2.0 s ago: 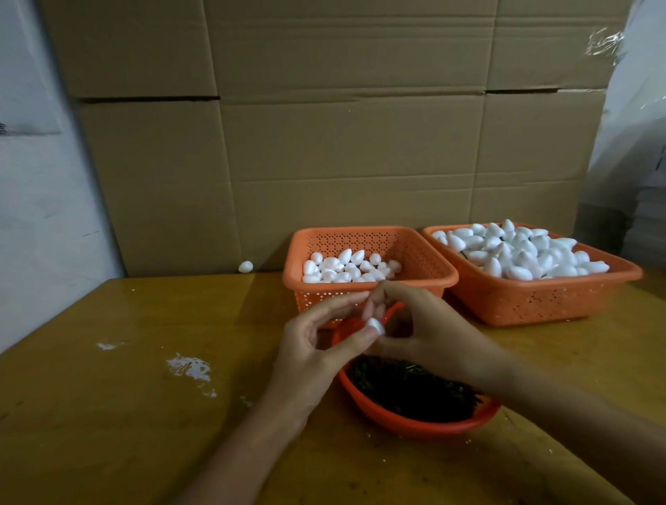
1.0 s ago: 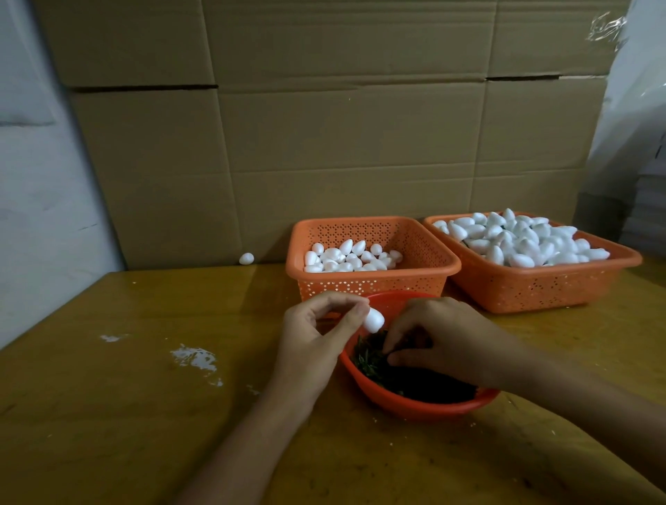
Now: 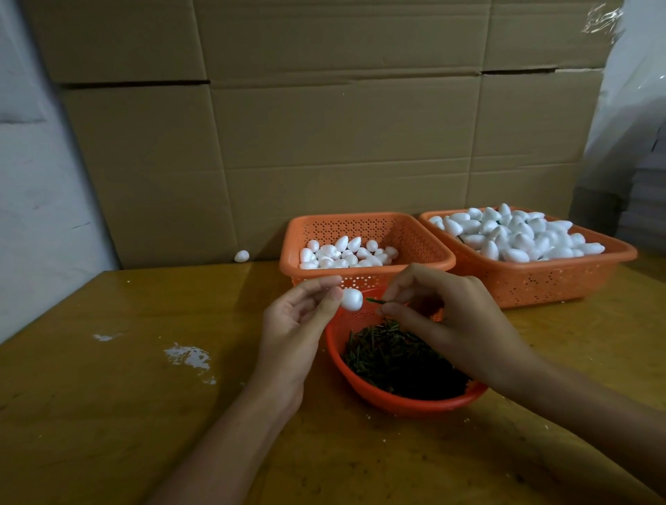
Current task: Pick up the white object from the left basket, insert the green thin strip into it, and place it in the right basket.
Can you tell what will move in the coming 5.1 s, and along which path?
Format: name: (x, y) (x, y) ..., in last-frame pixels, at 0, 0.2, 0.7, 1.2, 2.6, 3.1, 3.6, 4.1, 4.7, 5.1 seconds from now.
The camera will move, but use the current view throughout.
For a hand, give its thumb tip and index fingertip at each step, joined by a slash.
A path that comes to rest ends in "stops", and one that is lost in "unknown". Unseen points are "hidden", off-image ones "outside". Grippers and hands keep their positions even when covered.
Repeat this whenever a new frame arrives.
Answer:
white foam bud: (351, 300) (352, 298) (360, 308) (369, 309) hidden (475, 211) stops
left hand: (342, 290)/(341, 276) (343, 292)/(339, 275) (353, 297)/(351, 288) (366, 301)/(358, 285) (335, 279)/(364, 293) (335, 279)/(367, 297) (340, 290)/(359, 296) (349, 294)/(348, 288) (360, 301)/(358, 284) (344, 291)/(349, 277)
right hand: (386, 310)/(389, 300) (383, 312)/(387, 303) (380, 317)/(396, 304) (378, 327)/(392, 308) (478, 195)/(486, 178) unknown

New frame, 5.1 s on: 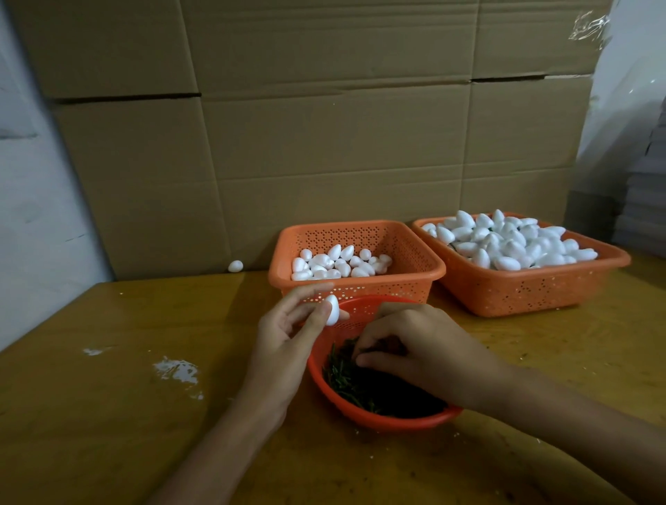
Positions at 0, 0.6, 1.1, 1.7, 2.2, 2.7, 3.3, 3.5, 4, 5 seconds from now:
white foam bud: (331, 310) (326, 309) (318, 266) (337, 299) (333, 300) (328, 298) (334, 300) (336, 300) (344, 307) hidden
left hand: (331, 303)/(337, 288) (324, 300)/(329, 301) (326, 265)/(325, 256) (329, 295)/(334, 279) (325, 296)/(334, 280) (317, 294)/(328, 278) (327, 301)/(318, 272) (329, 302)/(326, 282) (340, 311)/(336, 288) (347, 348)/(354, 392)
right hand: (357, 361)/(357, 356) (357, 336)/(351, 340) (364, 312)/(345, 297) (366, 318)/(370, 309) (369, 311)/(376, 308) (368, 304)/(375, 303) (368, 310)/(376, 303) (366, 310)/(384, 304) (363, 316)/(381, 306) (469, 207)/(472, 207)

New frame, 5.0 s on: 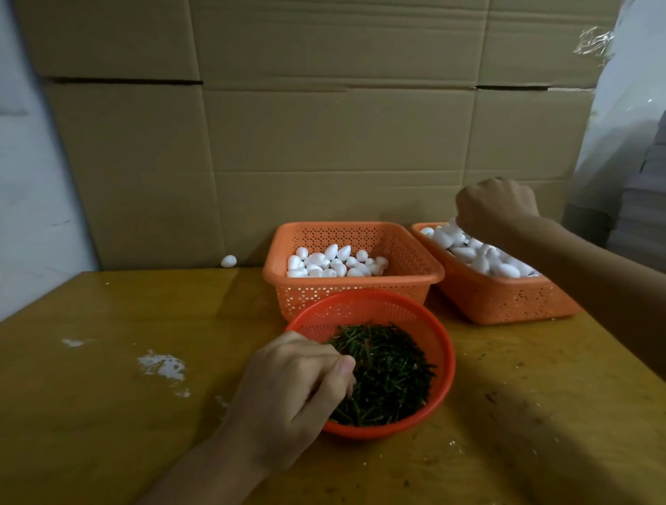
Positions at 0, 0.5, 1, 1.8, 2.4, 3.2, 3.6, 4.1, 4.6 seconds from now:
white foam bud: hidden hidden hidden (345, 328) (337, 317) (333, 316) (329, 320) (329, 323) (320, 316)
thin green stem: hidden hidden hidden hidden hidden (356, 302) (348, 317) (346, 320) (350, 305)
left hand: (344, 349)/(349, 396) (355, 357)/(360, 378) (340, 346)/(363, 340) (349, 341)/(350, 309) (345, 320)/(348, 304) (334, 319)/(335, 305) (335, 326)/(342, 307) (340, 330)/(347, 316) (322, 317)/(338, 309)
right hand: (470, 213)/(473, 213) (342, 282)/(341, 272) (362, 261)/(351, 246) (350, 349)/(342, 302) (348, 356)/(341, 348) (360, 308)/(362, 311) (359, 333)/(354, 322) (344, 336)/(343, 326) (361, 307)/(354, 304)

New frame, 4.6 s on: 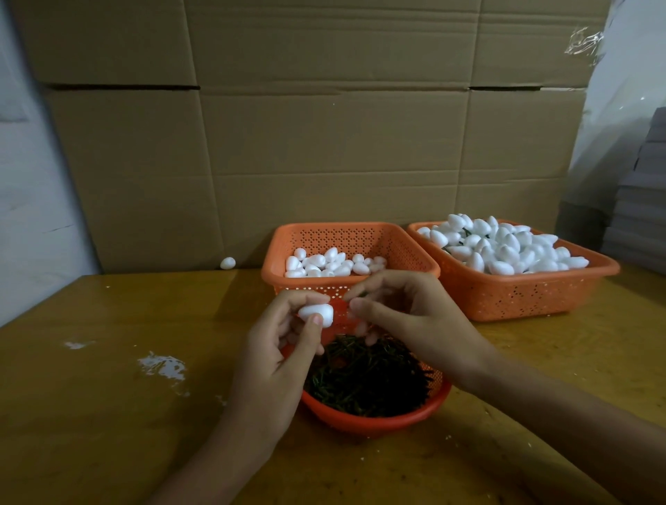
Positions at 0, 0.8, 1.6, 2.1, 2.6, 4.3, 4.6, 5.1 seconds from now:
white foam bud: (316, 314) (319, 308) (319, 308) (327, 311) (372, 251) (578, 260) stops
white foam bud: hidden hidden hidden hidden hidden (326, 246) (338, 317) (330, 315)
left hand: (319, 316)/(334, 307) (317, 314)/(329, 296) (317, 314)/(330, 291) (331, 321)/(325, 297) (327, 326)/(322, 280) (326, 313)/(323, 280) (334, 326)/(331, 303) (337, 324)/(330, 311)
right hand: (357, 306)/(350, 303) (356, 311)/(357, 307) (352, 318)/(356, 312) (352, 316)/(348, 307) (384, 265)/(391, 257) (331, 258)/(322, 234) (338, 335)/(334, 310) (344, 347)/(348, 317)

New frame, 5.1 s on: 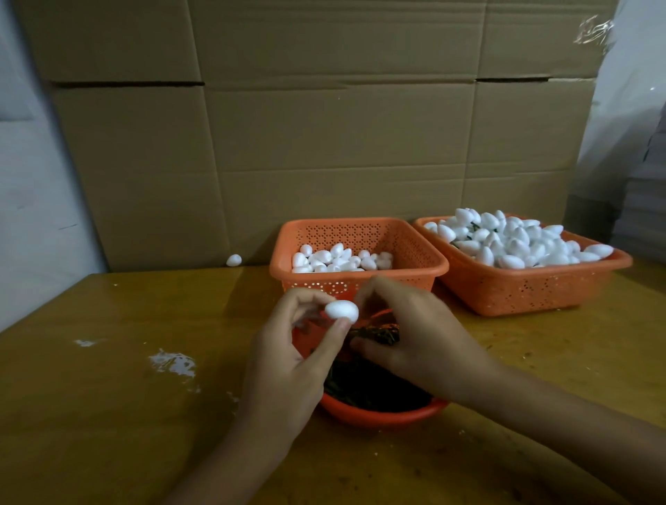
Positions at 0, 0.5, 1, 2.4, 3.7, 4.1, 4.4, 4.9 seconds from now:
white foam bud: (341, 310) (342, 318) (337, 314) (326, 312) (323, 309) (327, 312) (400, 212) hidden
thin green stem: hidden hidden hidden (359, 301) (346, 306) hidden hidden hidden
left hand: (348, 320)/(341, 306) (353, 331)/(342, 314) (344, 331)/(342, 309) (336, 310)/(329, 302) (326, 303)/(321, 296) (334, 313)/(322, 303) (325, 312)/(334, 285) (321, 313)/(349, 323)
right hand: (355, 342)/(358, 312) (351, 361)/(348, 350) (354, 325)/(367, 341) (371, 296)/(377, 320) (354, 311)/(357, 324) (350, 319)/(354, 328) (417, 223)/(415, 240) (529, 212)/(546, 234)

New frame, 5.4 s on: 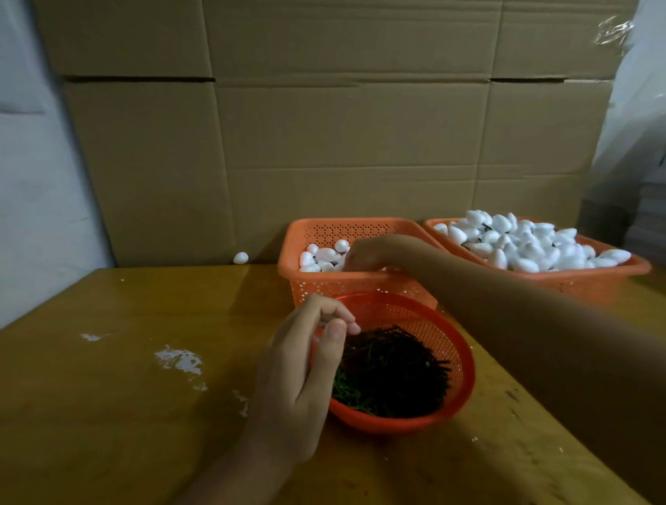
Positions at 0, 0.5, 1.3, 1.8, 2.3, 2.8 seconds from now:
white foam bud: hidden (340, 240) (345, 319) (361, 335) (369, 333) (356, 335)
left hand: (336, 313)/(355, 324) (342, 316)/(328, 262) (359, 318)/(344, 295) (379, 344)/(370, 317) (379, 347)/(374, 323) (380, 334)/(350, 323)
right hand: (342, 275)/(345, 272) (334, 249)/(333, 233) (359, 330)/(360, 321) (361, 346)/(361, 337) (364, 334)/(366, 324) (361, 350)/(360, 342)

